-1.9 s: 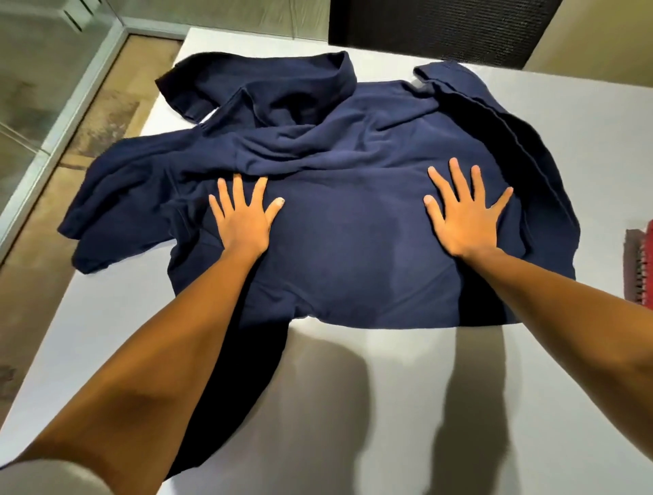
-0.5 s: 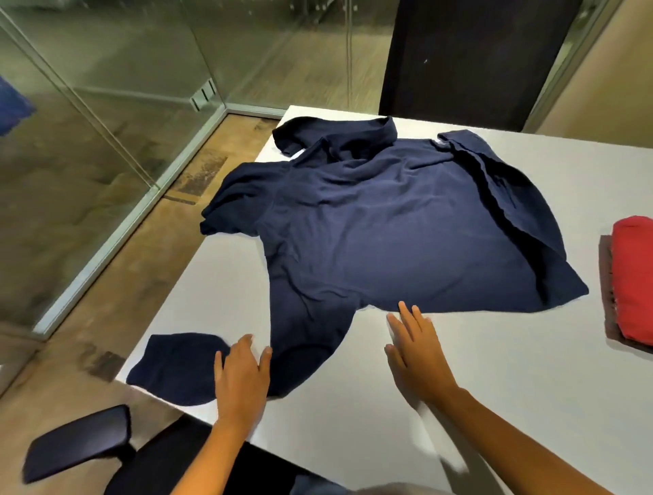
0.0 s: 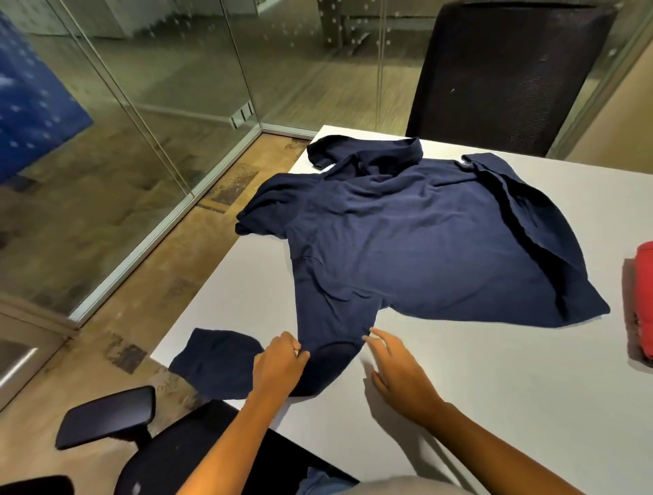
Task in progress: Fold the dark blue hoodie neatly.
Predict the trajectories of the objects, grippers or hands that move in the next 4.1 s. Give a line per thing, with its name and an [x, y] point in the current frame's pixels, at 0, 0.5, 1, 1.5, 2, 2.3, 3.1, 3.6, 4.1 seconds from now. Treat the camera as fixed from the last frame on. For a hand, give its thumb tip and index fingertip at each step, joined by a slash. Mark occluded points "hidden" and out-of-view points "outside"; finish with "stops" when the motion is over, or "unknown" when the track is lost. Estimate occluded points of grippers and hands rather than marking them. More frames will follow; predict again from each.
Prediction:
dark blue hoodie: [403, 237] [406, 238] [402, 236] [403, 237] [398, 230] [395, 236] [396, 242] [391, 238] [380, 251]
left hand: [306, 349]/[293, 352] [305, 394]/[295, 379] [299, 292]/[287, 286] [279, 384]/[274, 382] [339, 247]/[354, 249] [360, 222]/[380, 220] [391, 319]/[375, 304] [336, 288]/[333, 282] [314, 304]/[318, 309]
right hand: [371, 374]/[362, 339] [353, 393]/[342, 350] [369, 366]/[370, 330] [339, 402]/[326, 370] [356, 297]/[368, 272] [419, 246]/[418, 241] [484, 300]/[480, 282] [502, 308]/[503, 297] [475, 297]/[474, 289]

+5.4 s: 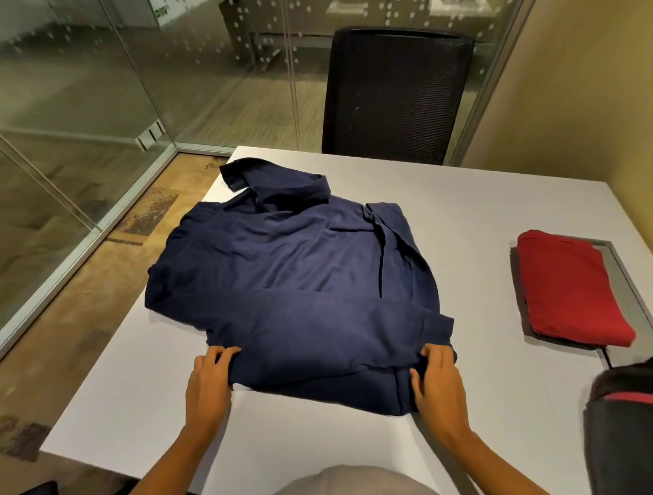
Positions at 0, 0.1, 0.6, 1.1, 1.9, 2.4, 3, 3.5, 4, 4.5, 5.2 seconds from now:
dark blue hoodie: [306, 286] [306, 287] [307, 293] [306, 298] [308, 299] [309, 301] [309, 305] [313, 310] [315, 313] [309, 305] [296, 307]
left hand: [229, 373]/[233, 352] [225, 382]/[230, 356] [218, 399]/[224, 367] [258, 388]/[276, 355] [253, 391]/[272, 362] [253, 394]/[267, 363] [220, 432]/[242, 390] [236, 430]/[249, 391] [250, 414]/[261, 398] [184, 335]/[187, 351] [161, 336]/[134, 326]
right hand: [418, 372]/[423, 358] [433, 374]/[435, 362] [466, 399]/[469, 389] [429, 379]/[430, 387] [469, 367]/[478, 361] [466, 371]/[475, 358] [474, 407]/[482, 397] [417, 397]/[420, 367] [384, 390]/[387, 358] [235, 461]/[231, 409] [248, 440]/[228, 420]

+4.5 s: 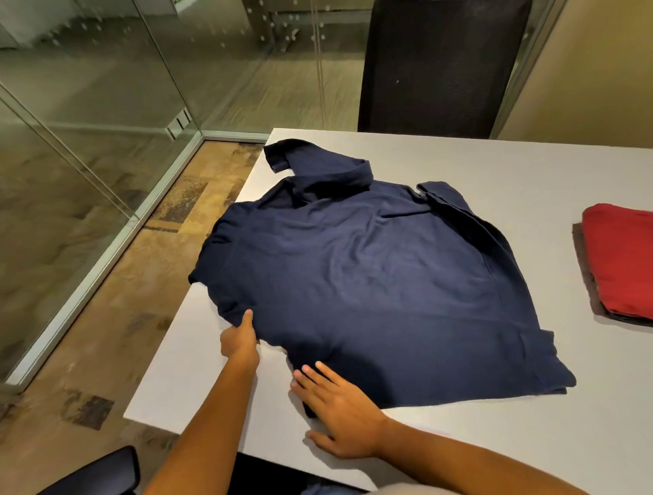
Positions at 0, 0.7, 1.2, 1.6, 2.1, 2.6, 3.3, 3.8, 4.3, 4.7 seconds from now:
dark blue hoodie: [365, 284] [353, 286] [350, 286] [350, 286] [350, 286] [350, 286] [350, 286] [350, 286] [360, 279] [366, 254]
left hand: [246, 313]/[247, 328] [223, 314]/[198, 304] [319, 377]/[315, 342] [348, 374]/[351, 340] [350, 380]/[353, 345] [349, 365]/[357, 334] [362, 386]/[362, 359] [359, 297]/[356, 270] [344, 219]/[343, 196] [344, 195]/[334, 172]
right hand: [307, 431]/[298, 382] [320, 411]/[298, 393] [374, 400]/[378, 363] [385, 349]/[392, 323] [460, 346]/[480, 319] [447, 347]/[456, 318] [466, 379]/[473, 348] [434, 297]/[439, 274] [437, 213]/[438, 195] [451, 195]/[460, 181]

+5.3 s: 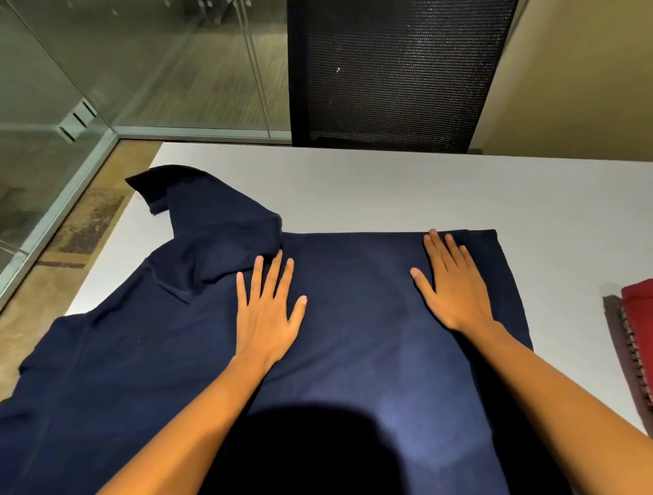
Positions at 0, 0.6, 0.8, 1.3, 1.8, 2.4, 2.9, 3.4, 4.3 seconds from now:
dark blue hoodie: [301, 388] [303, 373] [294, 377] [290, 381] [268, 386] [265, 373] [263, 393] [277, 407] [299, 396]
left hand: [298, 293]/[282, 259] [254, 242]/[235, 210] [234, 227]/[212, 213] [232, 345]/[219, 329] [189, 329]/[195, 293] [164, 335]/[177, 321] [150, 353]/[162, 348] [245, 287]/[291, 270] [257, 237]/[275, 245]
right hand: [415, 269]/[431, 237] [416, 267]/[432, 235] [416, 267]/[431, 236] [365, 291]/[362, 256] [271, 259]/[252, 231] [229, 230]/[222, 219] [389, 279]/[390, 275] [395, 348]/[418, 347] [397, 367]/[407, 350]

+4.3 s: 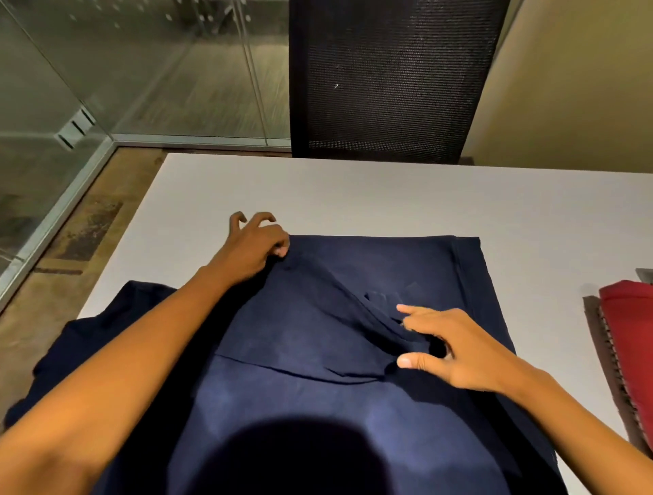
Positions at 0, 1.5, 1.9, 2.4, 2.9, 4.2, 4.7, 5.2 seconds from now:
dark blue hoodie: [306, 393] [318, 377] [325, 374] [325, 368] [310, 371] [285, 369] [282, 362] [288, 354]
left hand: [263, 245]/[281, 252] [274, 232]/[283, 233] [247, 221]/[255, 214] [303, 254]/[288, 228] [269, 257]/[272, 246] [152, 278]/[156, 292] [212, 266]/[208, 250] [240, 222]/[228, 235]
right hand: [397, 364]/[406, 348] [470, 261]/[466, 278] [468, 242]/[478, 239] [440, 269]/[456, 242] [319, 306]/[323, 273] [245, 236]/[263, 232] [274, 262]/[276, 241] [324, 260]/[328, 233]

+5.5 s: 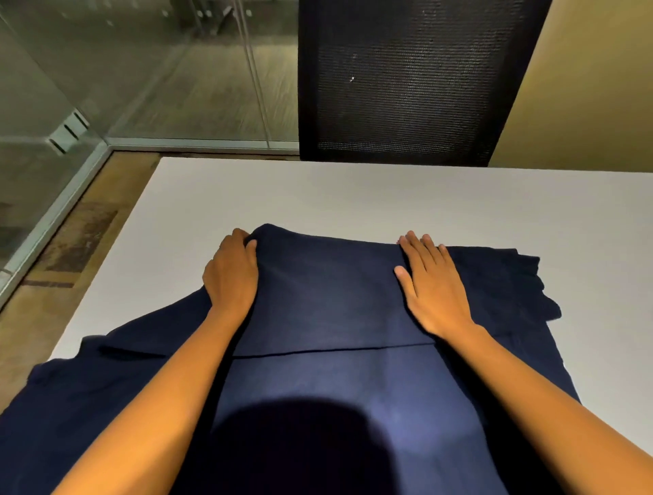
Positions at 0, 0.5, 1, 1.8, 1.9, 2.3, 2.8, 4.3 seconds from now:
dark blue hoodie: [306, 393] [316, 393] [313, 389] [323, 385] [320, 383] [316, 383] [312, 387] [309, 394]
left hand: [244, 239]/[243, 240] [257, 237]/[271, 226] [282, 257]/[280, 233] [243, 228]/[259, 229] [239, 230]/[257, 228] [248, 267]/[237, 240] [210, 259]/[214, 257] [193, 287]/[184, 270]
right hand: [405, 266]/[409, 240] [475, 263]/[464, 252] [510, 271]/[504, 243] [519, 232]/[506, 230] [499, 233]/[489, 235] [462, 261]/[460, 243] [454, 270]/[465, 239] [443, 263]/[454, 236]

